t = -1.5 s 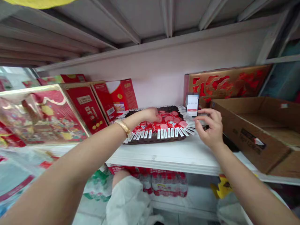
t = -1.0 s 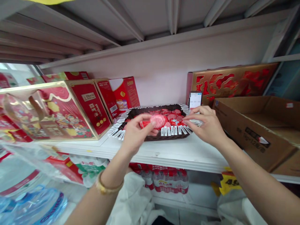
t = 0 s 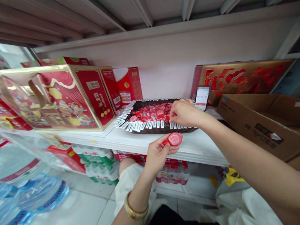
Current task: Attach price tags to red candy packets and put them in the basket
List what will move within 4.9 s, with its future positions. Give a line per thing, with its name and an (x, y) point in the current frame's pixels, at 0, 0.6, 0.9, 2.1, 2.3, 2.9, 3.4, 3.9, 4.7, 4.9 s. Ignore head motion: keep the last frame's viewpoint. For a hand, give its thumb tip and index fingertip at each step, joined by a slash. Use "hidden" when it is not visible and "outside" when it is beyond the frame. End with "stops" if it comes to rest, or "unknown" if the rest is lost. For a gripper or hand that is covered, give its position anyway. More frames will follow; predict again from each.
red round candy packet: (174, 139) (190, 150) (193, 153) (200, 157) (201, 156) (279, 127) hidden hidden hidden hidden
white price tag: (172, 126) (193, 156) (197, 157) (203, 158) (203, 158) (283, 128) hidden hidden hidden hidden
left hand: (175, 142)/(172, 135) (193, 158)/(190, 144) (199, 160)/(193, 146) (205, 159)/(194, 153) (205, 157)/(195, 151) (258, 127)/(258, 117) (285, 117)/(292, 103) (155, 127)/(159, 128) (161, 132)/(170, 132) (167, 137)/(171, 140)
right hand: (170, 120)/(172, 121) (200, 151)/(200, 155) (203, 153)/(203, 157) (206, 156)/(204, 154) (209, 154)/(205, 152) outside/(293, 121) outside (175, 114)/(172, 116) (176, 119)/(171, 121) (176, 150)/(169, 150)

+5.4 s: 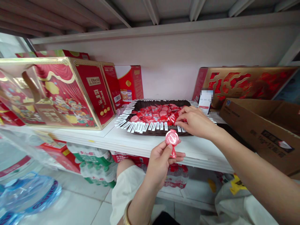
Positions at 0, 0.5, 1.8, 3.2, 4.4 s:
red round candy packet: (172, 140) (174, 143) (194, 151) outside hidden
white price tag: (179, 129) (183, 131) (196, 148) outside hidden
left hand: (176, 143)/(177, 139) (177, 146)/(174, 134) (198, 149)/(198, 144) outside (180, 139)/(181, 139)
right hand: (176, 122)/(176, 124) (183, 123)/(184, 127) (200, 141)/(196, 141) unknown

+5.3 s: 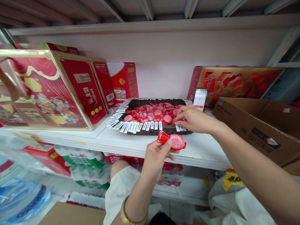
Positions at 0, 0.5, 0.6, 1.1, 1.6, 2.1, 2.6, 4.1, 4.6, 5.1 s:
red round candy packet: (174, 141) (175, 141) (178, 141) (185, 143) (192, 144) (198, 147) (268, 133) hidden hidden hidden
white price tag: hidden (187, 121) (192, 130) (189, 143) (196, 145) (201, 148) (273, 134) hidden hidden hidden
red round candy packet: hidden hidden hidden hidden hidden hidden hidden hidden (176, 112) (175, 124)
left hand: (174, 140)/(172, 145) (179, 144)/(172, 135) (181, 144)/(175, 136) (191, 145)/(183, 139) (197, 146)/(190, 139) (204, 147)/(197, 141) (272, 135)/(266, 128) (179, 137)/(181, 140) (179, 136)/(181, 138) (179, 130)/(176, 126)
right hand: (176, 123)/(174, 124) (190, 119)/(190, 122) (197, 125)/(197, 128) (194, 141)/(194, 142) (201, 143)/(199, 137) (207, 145)/(203, 142) (286, 132)/(280, 128) (177, 116)/(179, 112) (177, 113)/(177, 113) (174, 114)/(169, 112)

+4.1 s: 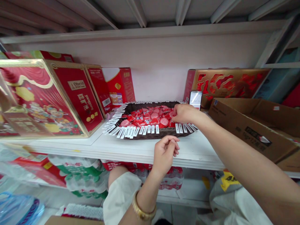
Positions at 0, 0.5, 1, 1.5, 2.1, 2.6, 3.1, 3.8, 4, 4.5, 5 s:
red round candy packet: hidden (172, 115) (171, 127) (170, 133) (183, 141) (195, 146) (212, 147) hidden hidden hidden hidden
white price tag: hidden hidden hidden (178, 129) (185, 141) (197, 145) (213, 148) hidden hidden hidden hidden
left hand: (176, 140)/(178, 143) (176, 139)/(178, 141) (175, 133)/(172, 129) (172, 134)/(171, 131) (187, 141)/(185, 133) (201, 145)/(196, 137) (219, 150)/(209, 146) outside outside (165, 110)/(166, 108) (174, 115)/(172, 112)
right hand: (173, 119)/(175, 115) (173, 115)/(173, 115) (169, 117)/(165, 115) (175, 122)/(176, 125) (186, 135)/(186, 139) (199, 140)/(196, 136) (219, 143)/(218, 141) outside outside (195, 117)/(191, 117) (179, 126)/(180, 125)

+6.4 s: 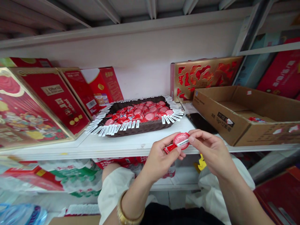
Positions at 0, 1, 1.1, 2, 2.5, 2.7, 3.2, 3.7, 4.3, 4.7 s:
red round candy packet: (180, 142) (184, 144) (186, 144) hidden hidden hidden hidden hidden hidden hidden
white price tag: (183, 143) (188, 144) (189, 144) hidden hidden hidden hidden hidden hidden hidden
red round candy packet: hidden hidden hidden hidden hidden hidden (152, 116) (149, 103) (175, 142) (180, 143)
white price tag: hidden hidden hidden hidden (163, 121) (163, 121) (162, 121) (167, 110) (179, 143) (183, 144)
left hand: (186, 147)/(183, 134) (187, 144)/(187, 137) (190, 145)/(188, 138) (223, 103)/(226, 93) (150, 116)/(151, 113) (151, 120)/(151, 117) (150, 119)/(150, 117) (151, 104)/(151, 98) (181, 147)/(180, 132) (183, 146)/(183, 135)

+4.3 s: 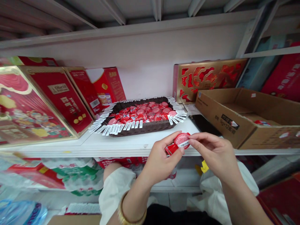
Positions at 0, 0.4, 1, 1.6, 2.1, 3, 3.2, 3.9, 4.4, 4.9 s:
red round candy packet: (180, 142) (184, 145) (186, 146) (202, 140) hidden hidden hidden hidden hidden hidden
white price tag: (184, 144) (188, 145) (190, 146) (204, 142) hidden hidden hidden hidden hidden hidden
red round candy packet: hidden hidden hidden hidden hidden (166, 112) (166, 112) (177, 138) (183, 144) (182, 148)
white price tag: hidden hidden hidden (172, 119) (172, 119) (170, 120) (167, 119) (192, 142) (185, 144) (184, 146)
left hand: (185, 148)/(184, 133) (188, 148)/(188, 136) (192, 149)/(189, 143) (205, 144)/(196, 138) (258, 104)/(253, 87) (166, 118)/(169, 117) (163, 115)/(167, 116) (181, 143)/(175, 139) (187, 152)/(183, 139) (185, 148)/(182, 142)
right hand: (188, 141)/(188, 140) (193, 140)/(190, 136) (195, 141)/(193, 139) (212, 139)/(210, 135) (287, 93)/outside (169, 116)/(167, 116) (167, 116)/(166, 118) (197, 138)/(198, 136) (191, 140)/(190, 141) (188, 142)/(189, 137)

